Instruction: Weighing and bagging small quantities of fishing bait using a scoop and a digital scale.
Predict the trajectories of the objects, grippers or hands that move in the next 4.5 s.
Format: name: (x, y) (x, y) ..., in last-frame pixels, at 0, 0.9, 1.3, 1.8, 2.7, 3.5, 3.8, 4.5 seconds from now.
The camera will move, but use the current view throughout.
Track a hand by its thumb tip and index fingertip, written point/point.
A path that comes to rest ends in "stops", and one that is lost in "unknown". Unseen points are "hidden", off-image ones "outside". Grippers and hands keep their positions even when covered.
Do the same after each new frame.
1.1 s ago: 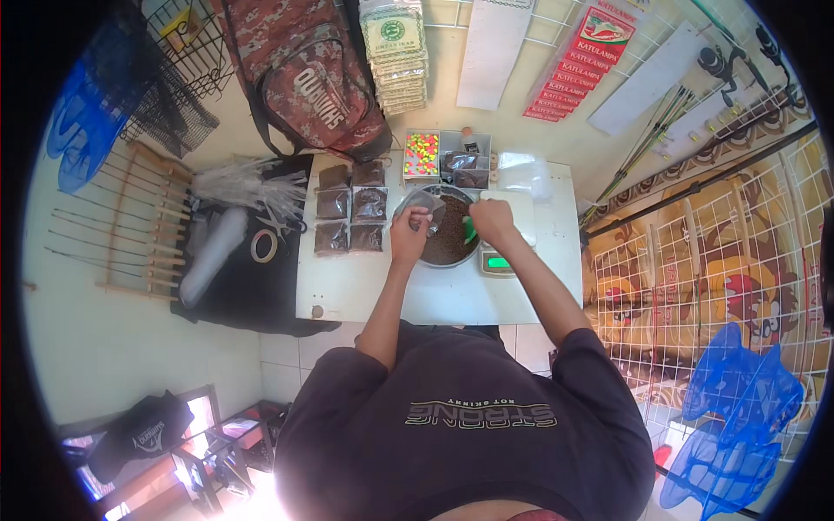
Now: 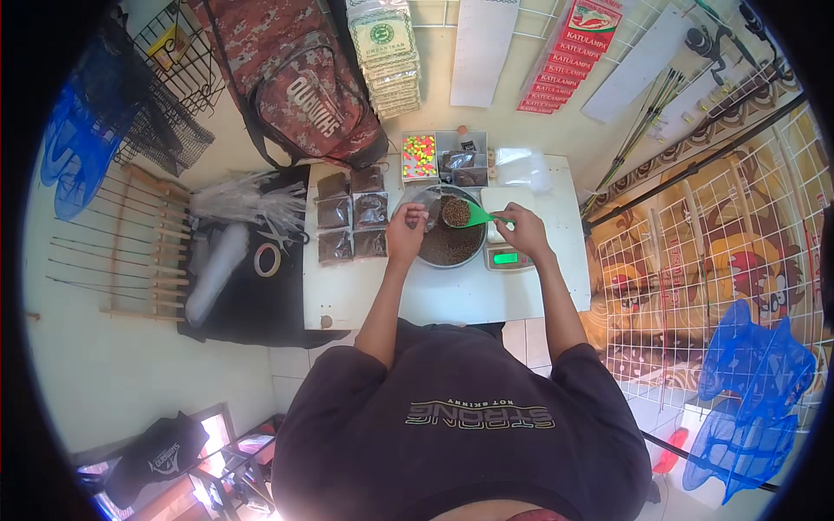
green plastic scoop: (469, 214) (457, 208) (452, 207) (453, 205) (470, 213) (458, 228) (458, 228) (462, 222)
small clear plastic bag: (426, 212) (427, 212) (428, 211) (428, 212) (430, 207) (416, 192) (410, 189) (422, 206)
left hand: (426, 216)/(421, 208) (431, 212)/(427, 206) (426, 209)/(423, 203) (427, 209)/(421, 203) (425, 206)/(421, 201) (399, 190)/(395, 180) (393, 182)/(388, 172) (425, 206)/(418, 199)
right hand: (498, 223)/(494, 218) (487, 215)/(483, 208) (479, 211)/(474, 205) (482, 209)/(475, 202) (495, 215)/(491, 212) (436, 197)/(436, 193) (427, 187)/(427, 182) (490, 222)/(486, 218)

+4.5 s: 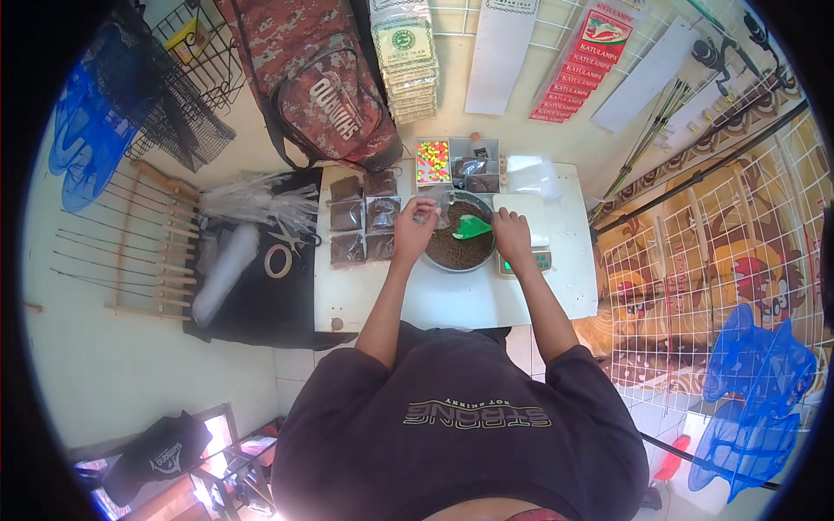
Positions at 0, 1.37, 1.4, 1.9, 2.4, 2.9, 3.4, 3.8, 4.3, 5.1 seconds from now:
green plastic scoop: (474, 228) (485, 212) (484, 211) (476, 203) (473, 198) (478, 215) (460, 227) stops
small clear plastic bag: (437, 211) (451, 218) (450, 218) (446, 213) (444, 211) (433, 206) (424, 184) (438, 182) (490, 177) (532, 207)
left hand: (439, 212)/(433, 204) (451, 216)/(444, 211) (451, 216)/(444, 210) (448, 209)/(440, 205) (445, 207)/(437, 203) (432, 200)/(425, 194) (422, 179)/(415, 173) (432, 167)/(421, 155) (479, 168)/(474, 162) (523, 212)/(508, 184)
right hand: (501, 229)/(498, 225) (521, 217)/(522, 214) (519, 217)/(520, 214) (505, 202)/(503, 201) (507, 198)/(501, 197) (504, 216)/(504, 215) (460, 209)/(468, 177) (455, 174)/(455, 169) (517, 162)/(518, 160) (541, 214)/(555, 186)

